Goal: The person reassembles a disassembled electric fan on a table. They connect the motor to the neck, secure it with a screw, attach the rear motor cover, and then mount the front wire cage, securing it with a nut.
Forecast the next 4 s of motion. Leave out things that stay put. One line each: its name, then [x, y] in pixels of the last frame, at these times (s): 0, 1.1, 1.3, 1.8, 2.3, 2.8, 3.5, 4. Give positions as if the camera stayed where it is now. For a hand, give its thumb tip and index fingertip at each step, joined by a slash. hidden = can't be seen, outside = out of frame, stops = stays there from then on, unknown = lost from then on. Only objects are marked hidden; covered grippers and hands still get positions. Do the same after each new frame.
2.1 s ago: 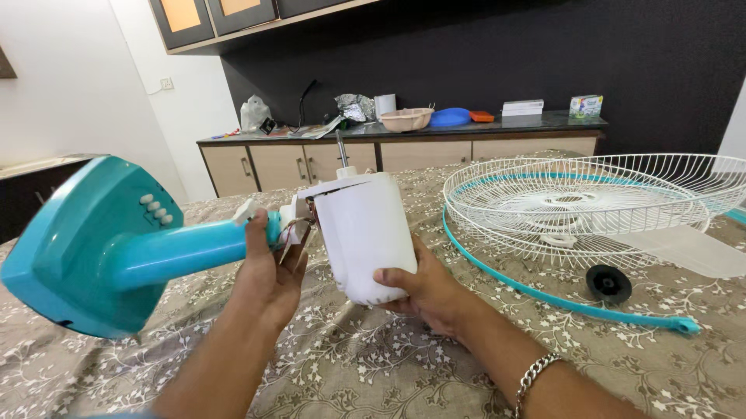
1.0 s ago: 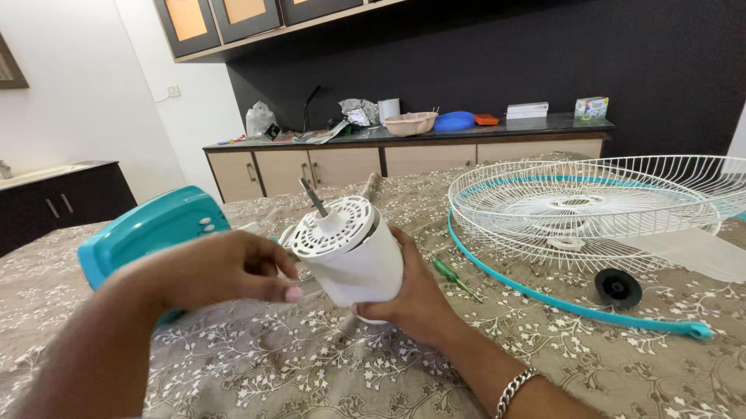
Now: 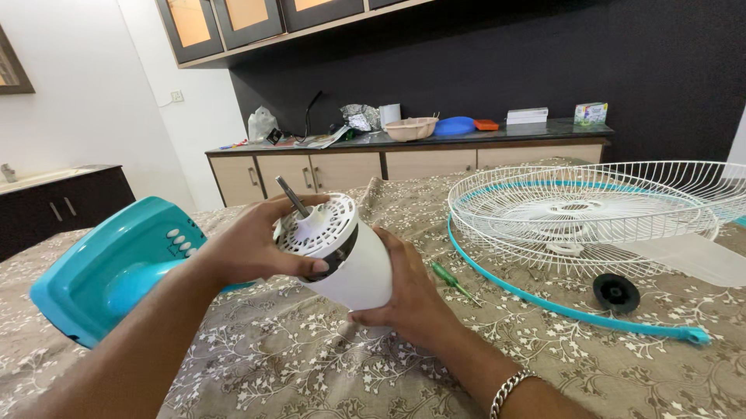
teal fan body with white motor: [233, 283] [230, 289] [229, 293] [230, 292] [185, 300] [230, 296] [243, 297] [243, 296]
left hand: [323, 274]/[326, 200] [328, 290]/[328, 202] [326, 283]/[325, 200] [326, 265]/[295, 183] [337, 290]/[320, 205] [305, 285]/[307, 226] [326, 271]/[324, 229] [312, 229]/[326, 223]
right hand: [354, 320]/[379, 228] [349, 325]/[371, 243] [347, 326]/[374, 243] [344, 311]/[372, 227] [339, 319]/[371, 228] [348, 308]/[372, 233] [358, 299]/[376, 242] [361, 296]/[378, 236]

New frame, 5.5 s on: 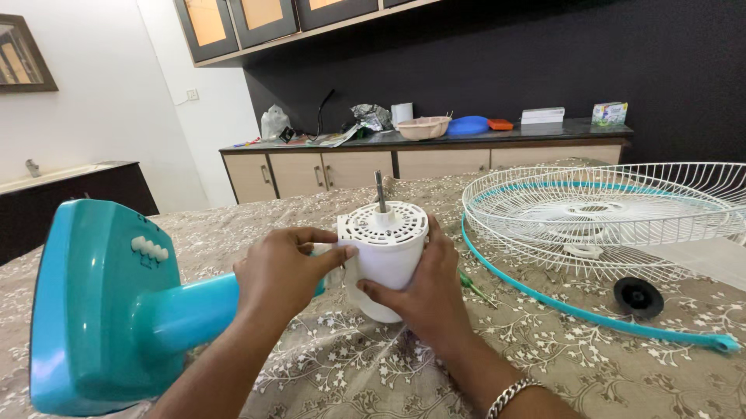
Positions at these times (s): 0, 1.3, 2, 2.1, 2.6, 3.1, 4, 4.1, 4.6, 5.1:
teal fan body with white motor: [221, 303] [233, 304] [247, 307] [249, 308] [254, 303] [264, 285] [245, 297] [246, 297] [247, 300] [246, 308]
left hand: [353, 251]/[329, 241] [309, 284]/[332, 213] [321, 262]/[333, 193] [322, 261]/[338, 190] [335, 270]/[342, 209] [362, 229]/[341, 206] [325, 247]/[325, 219] [332, 247]/[324, 218] [359, 265]/[337, 185] [347, 256]/[319, 204]
right hand: [360, 289]/[434, 214] [327, 263]/[372, 222] [342, 259]/[392, 221] [345, 252]/[395, 219] [358, 242]/[401, 220] [344, 280]/[392, 222] [353, 259]/[406, 191] [352, 273]/[411, 198] [336, 277]/[381, 203] [338, 292]/[366, 212]

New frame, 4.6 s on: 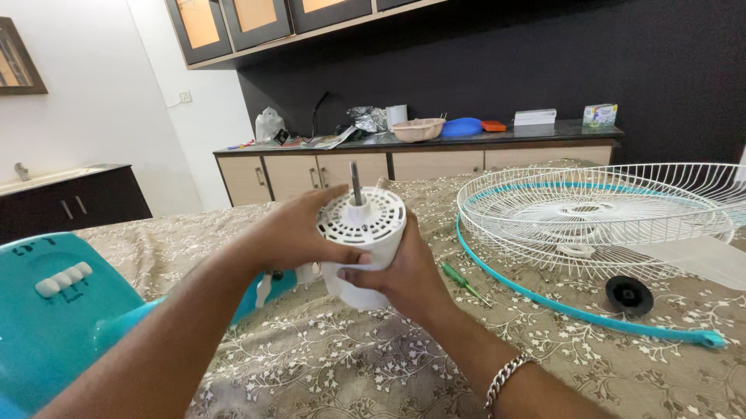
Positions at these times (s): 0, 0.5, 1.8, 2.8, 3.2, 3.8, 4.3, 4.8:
teal fan body with white motor: [251, 297] [250, 305] [276, 303] [266, 303] [271, 305] [272, 304] [245, 290] [288, 293]
left hand: [362, 264]/[341, 185] [350, 255]/[323, 204] [380, 255]/[339, 211] [366, 258]/[336, 189] [366, 264]/[322, 203] [362, 271]/[333, 208] [378, 302]/[370, 196] [280, 256]/[277, 278]
right hand: [339, 276]/[385, 204] [340, 291]/[370, 212] [348, 308]/[389, 225] [414, 249]/[427, 232] [353, 304]/[403, 232] [356, 320]/[395, 233] [357, 297]/[407, 223] [363, 293]/[407, 221]

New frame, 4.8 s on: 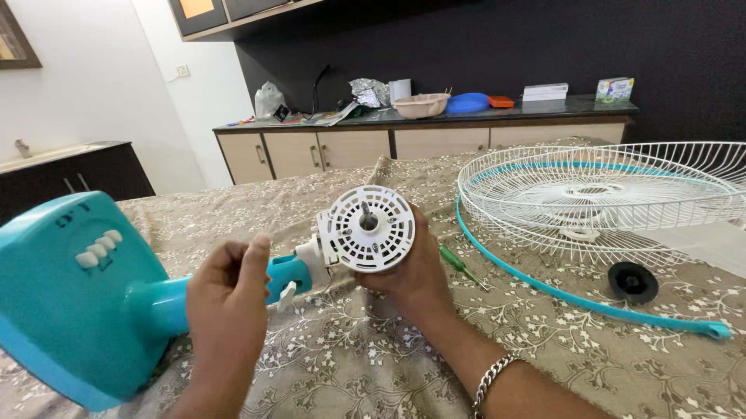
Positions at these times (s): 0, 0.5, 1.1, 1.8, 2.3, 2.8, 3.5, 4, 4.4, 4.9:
teal fan body with white motor: [274, 279] [236, 278] [238, 258] [230, 260] [240, 260] [242, 261] [243, 260] [242, 258] [246, 260] [237, 248]
white wire rear fan guard: [634, 190] [634, 190] [634, 190] [634, 190] [634, 190] [634, 190] [637, 187] [597, 172] [442, 124] [375, 68]
left hand: [264, 241]/[263, 264] [201, 251]/[233, 279] [211, 248]/[227, 268] [349, 288]/[302, 204] [375, 288]/[305, 208] [375, 288]/[317, 208] [372, 291]/[326, 217] [372, 284]/[322, 218] [363, 286]/[334, 222] [352, 248]/[309, 190]
right hand: [353, 277]/[398, 202] [349, 278]/[397, 202] [350, 282]/[398, 207] [356, 284]/[397, 203] [357, 290]/[397, 203] [392, 267]/[398, 210] [523, 220]/[520, 213] [509, 169]/[512, 158] [431, 158]/[431, 140] [395, 185]/[390, 160]

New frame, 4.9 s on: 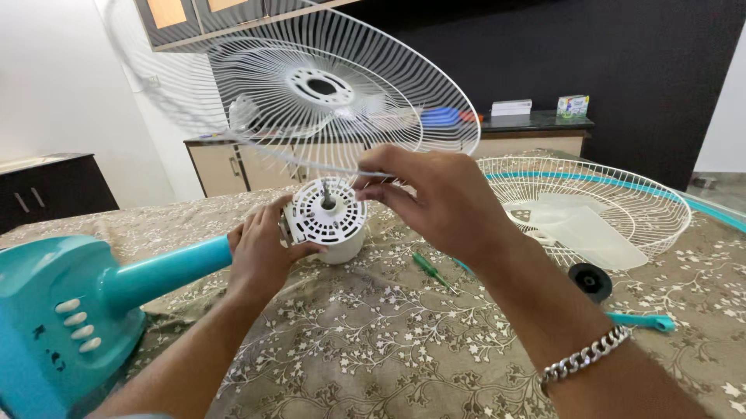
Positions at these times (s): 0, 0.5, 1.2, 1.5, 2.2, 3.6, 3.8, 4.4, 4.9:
teal fan body with white motor: [210, 257] [201, 247] [195, 253] [197, 258] [224, 248] [221, 247] [216, 249] [206, 256] [206, 252]
white wire rear fan guard: [321, 87] [298, 137] [312, 205] [318, 227] [316, 227] [317, 222] stops
left hand: [327, 255]/[284, 198] [310, 217]/[282, 177] [289, 240]/[268, 208] [256, 228]/[242, 208] [156, 197]/[172, 191] [178, 228]/[169, 201] [178, 226]/[167, 202] [322, 217]/[311, 194] [320, 211]/[310, 208]
right hand: [364, 193]/[358, 168] [358, 251]/[349, 235] [349, 258]/[346, 228] [319, 220]/[311, 197] [318, 203]/[311, 199] [318, 201]/[311, 198] [317, 199]/[308, 196] [320, 202]/[312, 195] [446, 192]/[477, 166]

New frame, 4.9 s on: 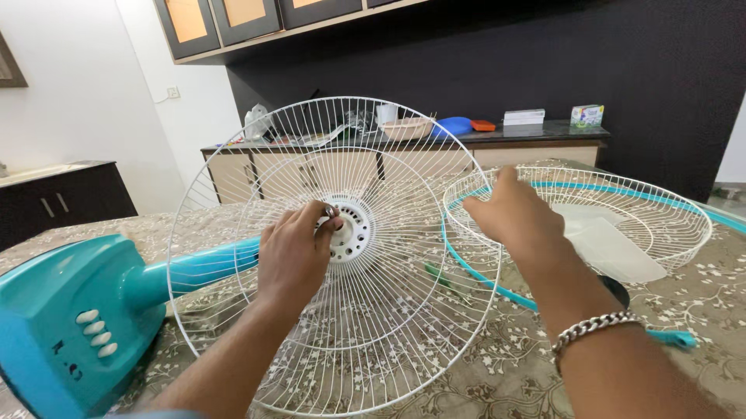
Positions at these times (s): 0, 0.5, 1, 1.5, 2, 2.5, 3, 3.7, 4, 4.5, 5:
white plastic lock nut: hidden hidden hidden hidden hidden [483, 166] [445, 114] [323, 219] [325, 219] [331, 236] [339, 234]
translucent white fan blade: [600, 239] [600, 239] [623, 233] [624, 224] [624, 224] [613, 222] stops
left hand: [337, 220]/[328, 217] [334, 221]/[331, 220] [332, 218]/[328, 222] [334, 219]/[326, 223] [333, 221]/[327, 224] [333, 222]/[330, 221] [333, 224]/[329, 220] [324, 229]/[321, 213] [324, 228]/[315, 204] [336, 238]/[327, 218] [340, 228]/[329, 221]
right hand: [463, 203]/[494, 177] [473, 160]/[475, 172] [533, 236]/[550, 233] [534, 245]/[554, 239] [535, 245]/[562, 235] [493, 157]/[479, 165] [465, 102]/[457, 101] [323, 212]/[327, 206] [330, 215]/[329, 202] [330, 213]/[331, 208] [376, 214]/[383, 208]

